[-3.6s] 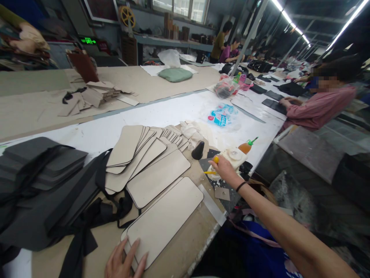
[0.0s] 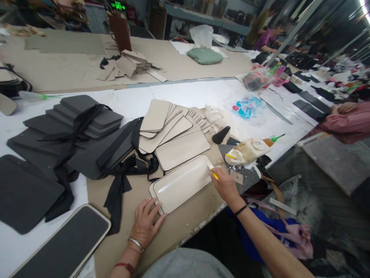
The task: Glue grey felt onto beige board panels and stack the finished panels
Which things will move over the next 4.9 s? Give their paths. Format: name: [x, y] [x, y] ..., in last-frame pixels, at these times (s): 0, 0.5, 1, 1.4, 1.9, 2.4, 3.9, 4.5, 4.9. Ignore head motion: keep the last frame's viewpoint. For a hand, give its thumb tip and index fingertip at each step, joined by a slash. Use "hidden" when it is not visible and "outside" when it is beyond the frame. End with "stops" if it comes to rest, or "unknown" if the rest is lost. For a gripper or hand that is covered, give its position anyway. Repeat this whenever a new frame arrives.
yellow-handled glue brush: [214, 174] [170, 217] [204, 192] [218, 183] [205, 175] [179, 183] [191, 190] [224, 176] [226, 168]
right hand: [211, 173]/[210, 173] [169, 215]/[166, 214] [201, 191]/[202, 190] [216, 183]/[215, 182] [201, 173]/[201, 174] [177, 180]/[178, 179] [185, 190]/[186, 189] [224, 173]/[222, 173] [226, 167]/[223, 168]

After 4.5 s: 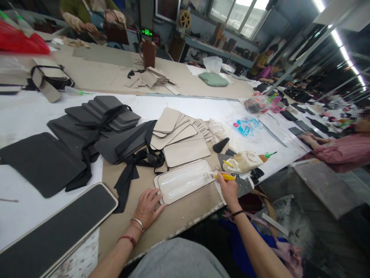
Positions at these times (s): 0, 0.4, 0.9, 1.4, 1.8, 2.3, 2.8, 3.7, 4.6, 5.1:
yellow-handled glue brush: [221, 177] [224, 171] [186, 182] [186, 180] [222, 166] [209, 160] [172, 131] [181, 137] [178, 144] [182, 147]
stack of short beige panels: [167, 121] [167, 121] [167, 121] [167, 121] [167, 121] [167, 121] [167, 123] [173, 125] [167, 120] [167, 120]
left hand: [164, 203]/[163, 195] [165, 204]/[164, 195] [164, 205]/[163, 195] [165, 205]/[164, 195] [165, 205]/[164, 195] [164, 203]/[165, 194] [147, 153]/[146, 150] [154, 156]/[153, 154] [107, 145]/[105, 150] [114, 145]/[106, 154]
right hand: [221, 173]/[220, 174] [224, 169]/[221, 171] [183, 180]/[181, 183] [185, 178]/[182, 181] [221, 164]/[219, 165] [207, 157]/[206, 161] [172, 133]/[173, 134] [184, 136]/[184, 137] [180, 142]/[178, 144] [186, 144]/[182, 147]

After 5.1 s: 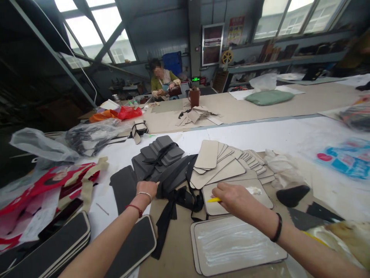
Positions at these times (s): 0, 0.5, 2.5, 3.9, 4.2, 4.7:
yellow-handled glue brush: [217, 200] [218, 209] [292, 273] [274, 233] stops
long grey felt piece: [169, 178] [171, 178] outside [236, 240] stops
left hand: [159, 183]/[154, 189] [163, 187]/[157, 192] [170, 251]/[172, 244] [200, 228]/[197, 233] [191, 230]/[192, 233] [209, 272]/[208, 247]
right hand: [222, 197]/[218, 199] [225, 206]/[220, 209] outside/[277, 276] [271, 236]/[275, 239] [270, 235]/[275, 240] [270, 234]/[273, 237]

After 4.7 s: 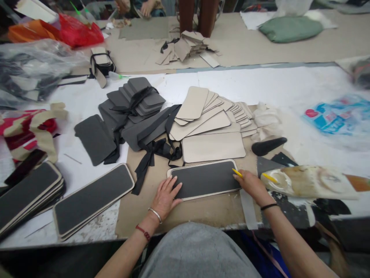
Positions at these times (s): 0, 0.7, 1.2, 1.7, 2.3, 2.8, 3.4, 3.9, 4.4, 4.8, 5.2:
yellow-handled glue brush: [238, 174] [238, 173] [236, 174] [236, 174] [235, 174] [235, 173] [234, 174] [235, 175] [236, 174] [233, 174] [226, 168]
left hand: [180, 199]/[182, 185] [177, 198]/[180, 185] [175, 203]/[176, 187] [174, 202]/[175, 186] [175, 201]/[175, 186] [176, 200]/[176, 187] [177, 199]/[178, 184] [187, 189]/[182, 187] [192, 190]/[192, 177] [195, 192]/[198, 177] [195, 191]/[198, 177]
right hand: [235, 175]/[237, 176] [235, 176]/[238, 177] [231, 176]/[234, 178] [230, 177]/[235, 180] [230, 177]/[235, 180] [231, 177]/[235, 179] [231, 178]/[234, 179] [232, 178]/[234, 179] [231, 178]/[234, 179] [231, 179]/[235, 179] [218, 169]/[220, 176]

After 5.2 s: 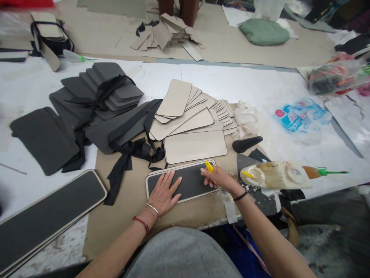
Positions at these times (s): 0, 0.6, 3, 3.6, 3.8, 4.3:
yellow-handled glue brush: [210, 168] [225, 168] [150, 184] [145, 190] [178, 186] [188, 177]
long beige board panel: [184, 182] [184, 185] [107, 212] [33, 224] stops
long grey felt piece: [184, 182] [184, 186] [106, 213] [33, 224] stops
left hand: [179, 193]/[182, 178] [157, 190]/[151, 177] [27, 245]/[29, 248] [71, 230]/[80, 216] [140, 214]/[145, 204] [151, 208]/[155, 200]
right hand: [202, 169]/[203, 175] [216, 169]/[217, 173] [137, 192]/[149, 191] [133, 180]/[137, 185] [178, 174]/[176, 177] [185, 173]/[186, 174]

